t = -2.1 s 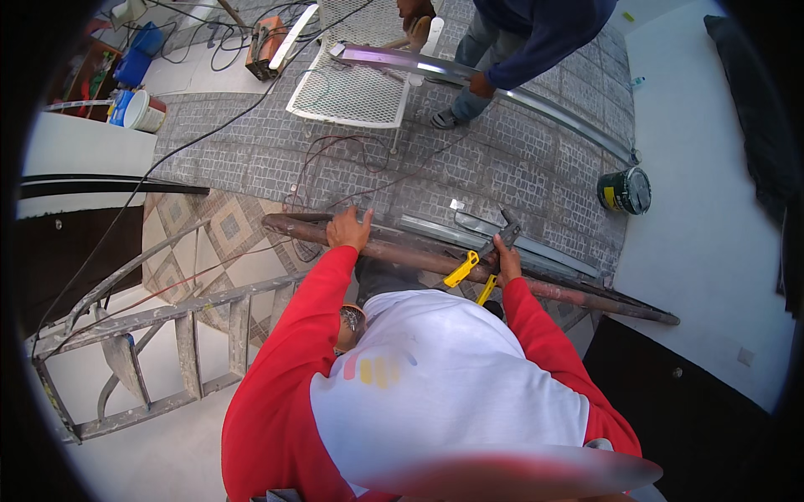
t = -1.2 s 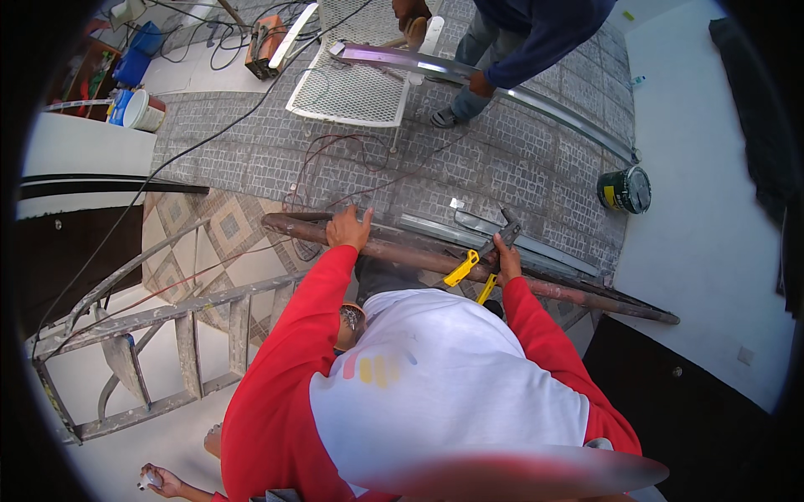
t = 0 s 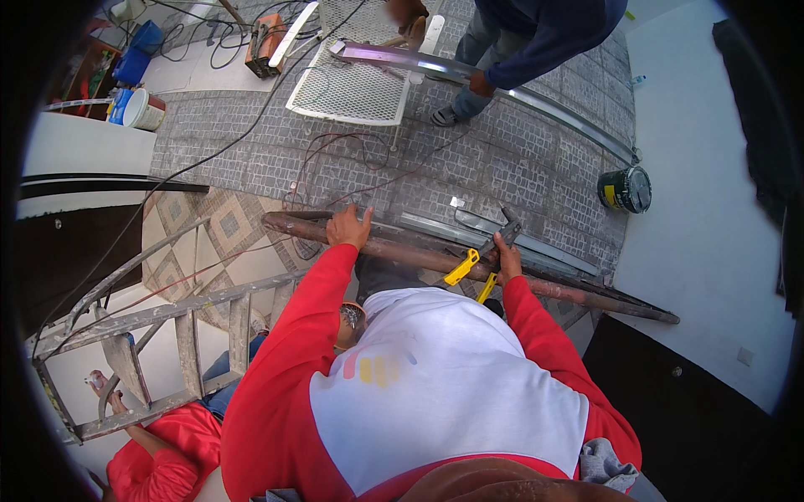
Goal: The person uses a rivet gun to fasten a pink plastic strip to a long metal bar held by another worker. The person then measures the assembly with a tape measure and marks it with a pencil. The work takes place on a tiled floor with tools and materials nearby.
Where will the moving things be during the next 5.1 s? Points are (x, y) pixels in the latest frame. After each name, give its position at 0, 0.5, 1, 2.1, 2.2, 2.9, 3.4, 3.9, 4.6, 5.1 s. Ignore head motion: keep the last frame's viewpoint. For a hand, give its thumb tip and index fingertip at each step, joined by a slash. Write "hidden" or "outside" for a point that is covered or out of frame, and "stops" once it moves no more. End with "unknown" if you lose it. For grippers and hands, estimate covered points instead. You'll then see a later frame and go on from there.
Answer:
rivet gun with yellow handles: (491, 250) (491, 249) (491, 249) (490, 249) (490, 249) (491, 250) (497, 245) (524, 277) (494, 324) (493, 316)
long metal bar with pink strip end: (502, 85) (502, 85) (502, 85) (502, 85) (502, 85) (502, 85) (502, 85) (502, 88) (498, 98) (487, 102)
right hand: (497, 233)/(496, 240) (495, 233)/(497, 241) (496, 234)/(496, 241) (496, 233)/(496, 240) (496, 233)/(495, 240) (497, 232)/(498, 241) (507, 229)/(505, 235) (541, 267)/(532, 267) (514, 320)/(508, 320) (514, 309)/(509, 307)

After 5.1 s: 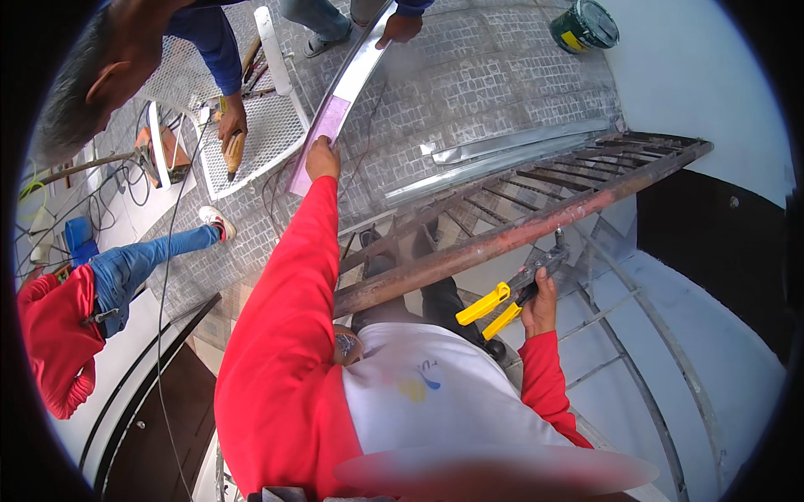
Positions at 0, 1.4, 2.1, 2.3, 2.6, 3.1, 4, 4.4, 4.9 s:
rivet gun with yellow handles: (521, 286) (383, 261) (373, 249) (369, 255) (356, 248) (363, 231) (372, 228) (385, 239) (412, 244)
long metal bar with pink strip end: (359, 65) (401, 161) (430, 158) (421, 140) (426, 125) (427, 129) (388, 171) (418, 217) (469, 280)
left hand: (337, 150)/(328, 142) (332, 211)/(326, 206) (279, 191)/(278, 190) (265, 178)/(266, 179) (262, 178)/(265, 177) (260, 182)/(262, 181) (225, 200)/(247, 194) (242, 204)/(267, 200) (276, 244)/(279, 213)
right hand: (539, 269)/(534, 264) (391, 248)/(379, 230) (387, 232)/(360, 216) (378, 240)/(354, 223) (362, 233)/(335, 219) (354, 233)/(348, 203) (366, 233)/(373, 203) (373, 251)/(391, 204) (400, 252)/(416, 210)

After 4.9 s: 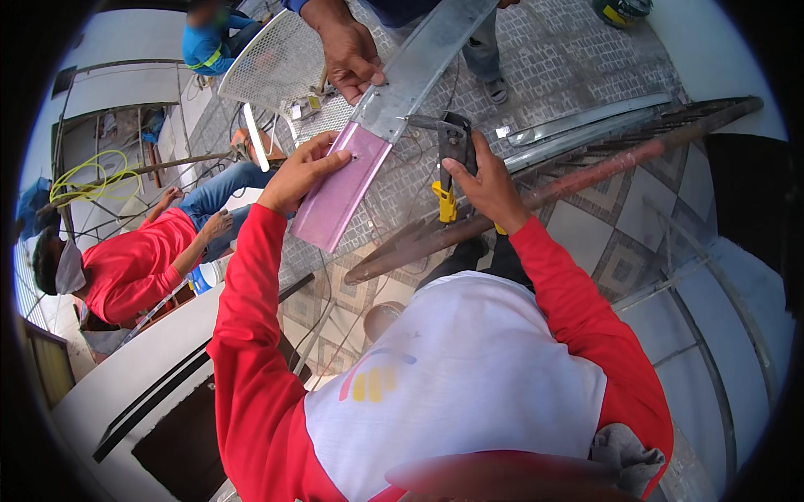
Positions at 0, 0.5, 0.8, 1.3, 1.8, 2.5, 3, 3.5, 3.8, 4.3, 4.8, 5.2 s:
rivet gun with yellow handles: (457, 161) (459, 177) (473, 175) (476, 180) (506, 193) (508, 192) (505, 188) (502, 184) (479, 183) (460, 174) (392, 163) (374, 159)
long metal bar with pink strip end: (412, 72) (418, 72) (422, 78) (403, 70) (409, 61) (405, 58) (395, 59) (391, 59) (391, 54) (385, 53) (353, 60) (349, 57)
left hand: (349, 150)/(355, 140) (357, 155)/(356, 141) (376, 183)/(371, 154) (368, 192)/(349, 153) (370, 168)/(322, 115) (366, 162)/(319, 117) (372, 189)/(310, 149) (352, 184)/(311, 146) (336, 171)/(324, 151) (326, 164)/(314, 147) (288, 162)/(278, 141) (282, 165)/(273, 150)
right hand: (445, 163)/(459, 137) (446, 191)/(449, 157) (456, 185)/(467, 151) (467, 184)/(484, 161) (499, 189)/(505, 168) (505, 189)/(510, 169) (504, 183)/(508, 165) (496, 179)/(500, 167) (482, 161)/(482, 152) (457, 160)/(457, 142) (388, 151)/(393, 132) (369, 147)/(376, 127)

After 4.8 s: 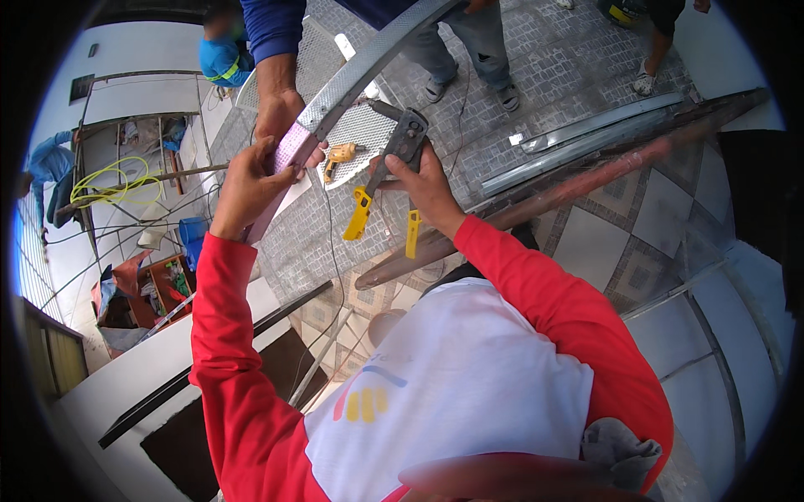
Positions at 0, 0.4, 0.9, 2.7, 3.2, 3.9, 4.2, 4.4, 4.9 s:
rivet gun with yellow handles: (392, 169) (375, 166) (368, 170) (374, 142) (365, 134) (355, 145) (355, 144) (369, 137) (373, 138)
left hand: (293, 169)/(285, 150) (286, 172)/(279, 159) (290, 176)/(286, 162) (376, 199)/(344, 181) (421, 187)/(357, 164) (396, 196)/(373, 177) (364, 183)/(379, 173) (372, 174)/(391, 170) (374, 173)/(393, 171)
right hand: (388, 158)/(393, 139) (369, 154)/(377, 136) (361, 164)/(368, 142) (353, 138)/(374, 115) (341, 144)/(355, 118) (328, 165)/(354, 162) (327, 164)/(356, 160) (353, 180)/(368, 156) (390, 189)/(387, 157)

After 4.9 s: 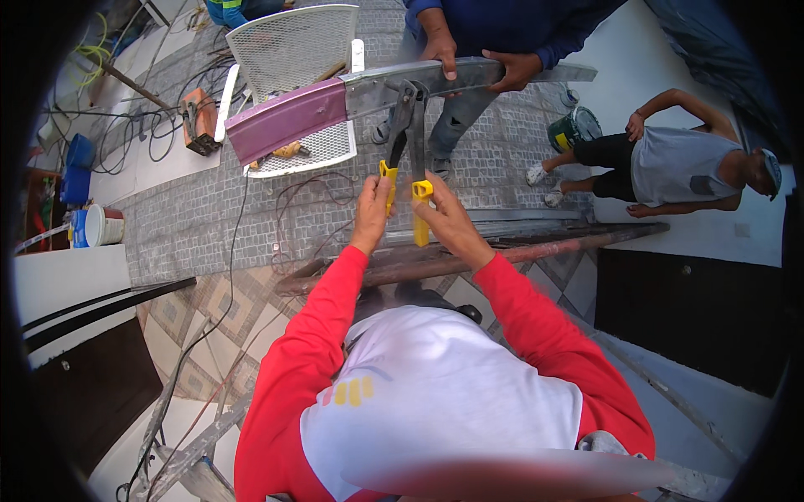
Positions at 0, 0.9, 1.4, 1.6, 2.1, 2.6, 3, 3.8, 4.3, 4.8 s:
rivet gun with yellow handles: (407, 148) (372, 142) (387, 151) (395, 159) (394, 162) (391, 159) (408, 172) (429, 231) (459, 227) (454, 230)
left hand: (381, 178)/(390, 185) (385, 205)/(369, 181) (371, 190)/(382, 186) (367, 191)/(370, 193) (390, 214)/(375, 191) (411, 241)/(368, 193) (401, 242)/(378, 207) (395, 284)/(389, 270) (333, 347)/(328, 338) (360, 361)/(357, 355)
right hand: (413, 199)/(416, 171) (351, 161)/(359, 152) (382, 209)/(397, 178) (422, 226)/(424, 197) (386, 215)/(383, 178) (372, 207)/(370, 185) (376, 212)/(380, 191) (415, 231)/(414, 224) (446, 227)/(449, 212) (439, 244)/(442, 225)

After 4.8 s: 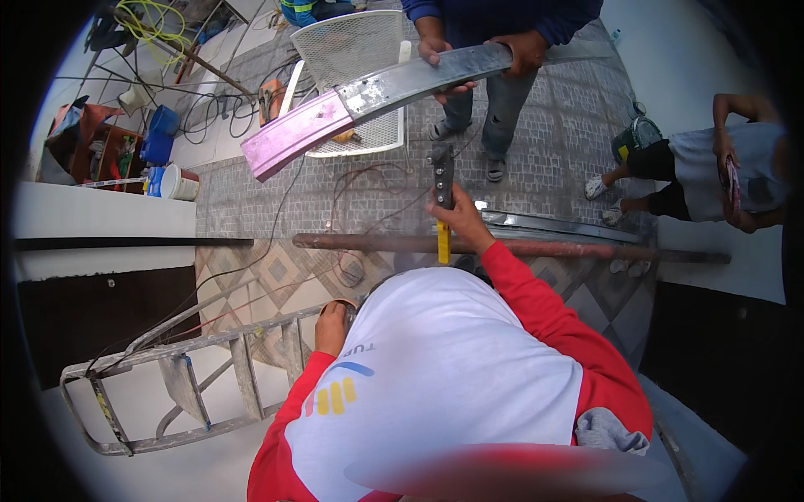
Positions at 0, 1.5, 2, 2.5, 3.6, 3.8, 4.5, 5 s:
rivet gun with yellow handles: (443, 201) (457, 185) (497, 158) (506, 169) (470, 163) (473, 156) (474, 164) (447, 170)
long metal bar with pink strip end: (417, 78) (417, 78) (417, 78) (417, 78) (439, 112) (441, 110) (433, 113) (430, 102)
left hand: (345, 316)/(344, 311) (420, 151)/(417, 148) (472, 185)/(459, 163) (454, 207)/(442, 198) (359, 171)/(347, 153) (365, 172)/(354, 154) (369, 172)/(359, 157) (350, 163)/(343, 149)
right hand: (427, 213)/(432, 195) (440, 194)/(450, 171) (473, 160)/(482, 149) (498, 189)/(500, 163) (459, 170)/(473, 137) (464, 168)/(475, 129) (462, 172)/(477, 148) (430, 166)/(451, 146)

